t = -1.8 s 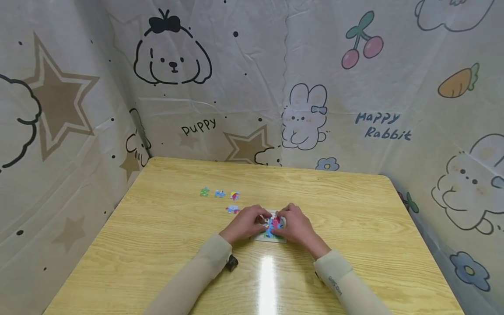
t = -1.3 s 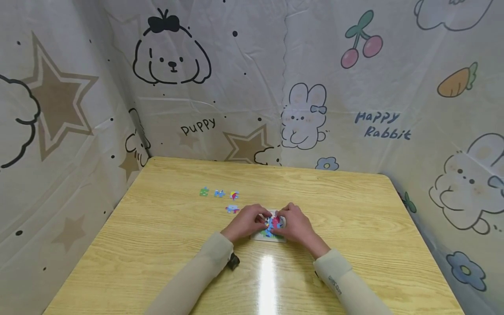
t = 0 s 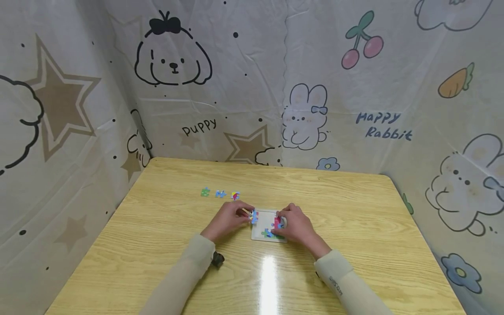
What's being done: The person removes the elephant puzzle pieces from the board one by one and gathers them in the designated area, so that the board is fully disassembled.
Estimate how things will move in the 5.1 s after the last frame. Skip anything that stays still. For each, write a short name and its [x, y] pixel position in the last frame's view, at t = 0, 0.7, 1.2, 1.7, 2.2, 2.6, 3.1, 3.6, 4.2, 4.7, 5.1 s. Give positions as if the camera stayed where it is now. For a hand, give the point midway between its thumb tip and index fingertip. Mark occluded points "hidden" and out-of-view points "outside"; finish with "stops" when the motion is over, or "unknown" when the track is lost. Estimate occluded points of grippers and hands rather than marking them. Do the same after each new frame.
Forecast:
blue puzzle piece with elephant eye: [254, 217] [231, 211] [221, 206] stops
left hand: [252, 213] [231, 208] [221, 204] [218, 204] [218, 205] [218, 205] [218, 204] [219, 204] [224, 203] [253, 219] [264, 228]

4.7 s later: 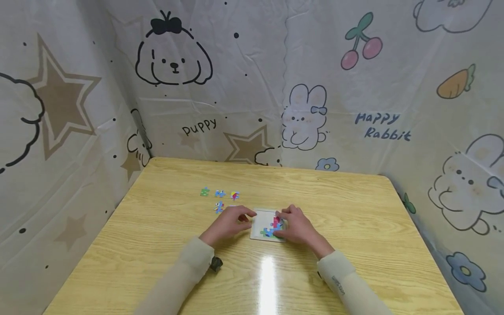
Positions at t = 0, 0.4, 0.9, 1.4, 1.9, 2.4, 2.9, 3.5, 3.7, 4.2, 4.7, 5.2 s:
blue puzzle piece with green edge: [268, 232] [268, 232] [268, 232] [269, 232] [269, 232] [269, 230] [260, 228] [235, 214] [227, 212] [211, 207] [206, 205] [205, 206]
left hand: [252, 219] [264, 228] [267, 230] [267, 230] [268, 230] [268, 228] [259, 224] [234, 212] [226, 209] [210, 204] [205, 202] [205, 202]

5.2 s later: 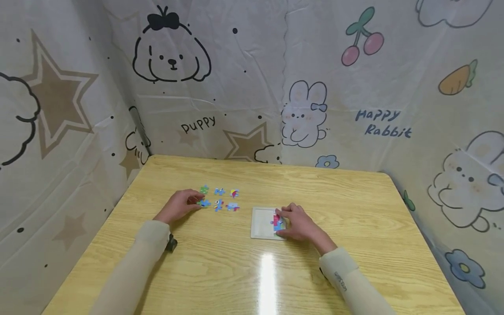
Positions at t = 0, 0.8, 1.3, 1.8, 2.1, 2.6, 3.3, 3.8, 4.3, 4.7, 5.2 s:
left hand: [204, 201] [204, 201] [206, 199] [242, 206] [261, 212] [273, 214] stops

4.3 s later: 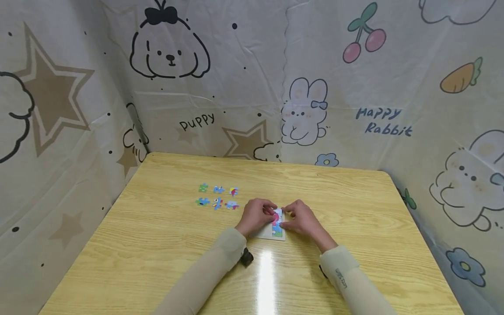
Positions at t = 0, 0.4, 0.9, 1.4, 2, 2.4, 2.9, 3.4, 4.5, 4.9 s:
pale blue and pink corner puzzle piece: [277, 214] [277, 214] [277, 213] [276, 215] [272, 220] [262, 221] [246, 219] [234, 218] [229, 218] [229, 218]
left hand: [275, 211] [276, 212] [275, 211] [274, 212] [269, 217] [261, 217] [245, 217] [233, 215] [228, 214] [227, 215]

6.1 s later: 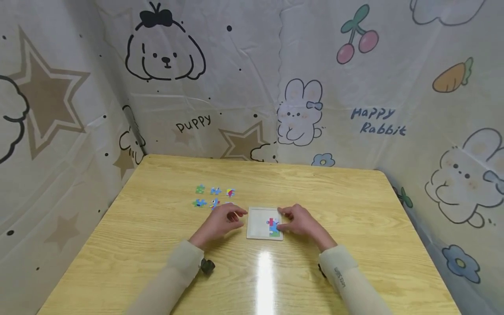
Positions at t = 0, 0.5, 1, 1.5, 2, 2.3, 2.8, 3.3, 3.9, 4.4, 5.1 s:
pink and blue puzzle piece: [272, 223] [272, 223] [273, 224] [273, 223] [273, 222] [272, 222] [271, 220] [266, 219] [245, 218] [220, 220] [208, 218]
left hand: [244, 217] [266, 221] [270, 221] [273, 222] [273, 221] [272, 221] [272, 220] [266, 217] [245, 217] [222, 219] [208, 217]

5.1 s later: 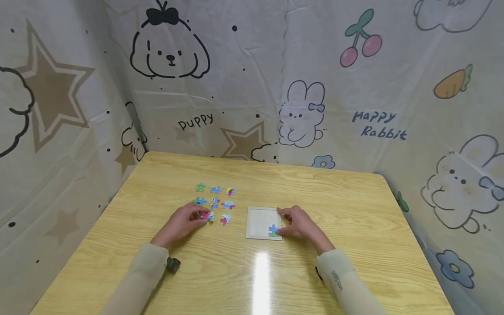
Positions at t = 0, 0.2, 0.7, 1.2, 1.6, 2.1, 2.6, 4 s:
left hand: [209, 215] [210, 215] [211, 215] [211, 215] [210, 214] [235, 217] [264, 222] [272, 226]

